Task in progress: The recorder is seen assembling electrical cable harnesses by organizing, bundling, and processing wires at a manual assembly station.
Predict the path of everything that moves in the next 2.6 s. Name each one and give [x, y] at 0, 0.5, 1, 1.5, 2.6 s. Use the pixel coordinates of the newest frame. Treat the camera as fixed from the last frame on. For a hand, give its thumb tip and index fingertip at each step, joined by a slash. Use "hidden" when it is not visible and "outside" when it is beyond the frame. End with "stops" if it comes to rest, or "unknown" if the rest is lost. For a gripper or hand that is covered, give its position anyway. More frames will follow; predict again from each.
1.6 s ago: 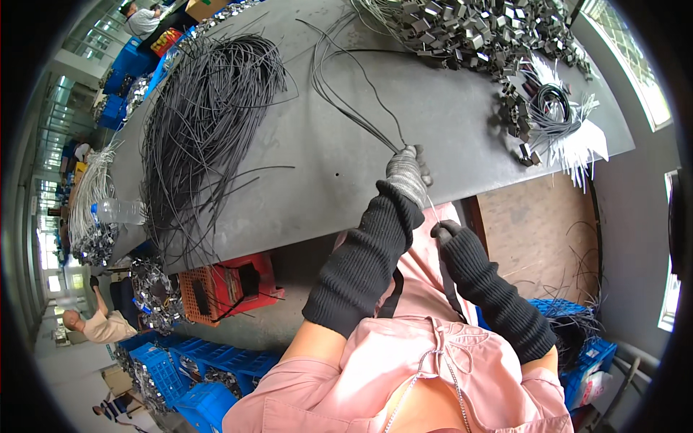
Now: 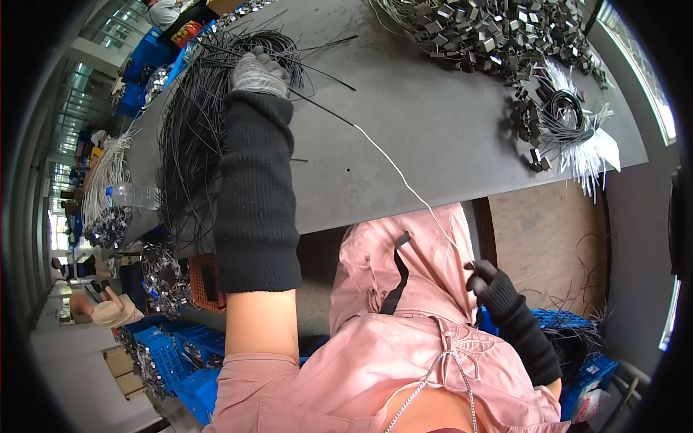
bunch of black cable sleeves: [290, 63] [263, 56] [293, 44] hidden hidden
long white wire: [406, 184] [497, 234] [451, 131] [420, 123] [454, 90]
small bunch of black cables: hidden hidden [278, 103] [273, 168] [312, 63]
left hand: [251, 50]/[258, 49] [231, 48]/[240, 46] [292, 119]/[301, 121] [283, 237]/[292, 241] [336, 84]/[344, 85]
right hand: [481, 281]/[473, 277] [526, 324]/[526, 324] [510, 300]/[510, 298] [501, 269]/[495, 274] [496, 262]/[488, 268]

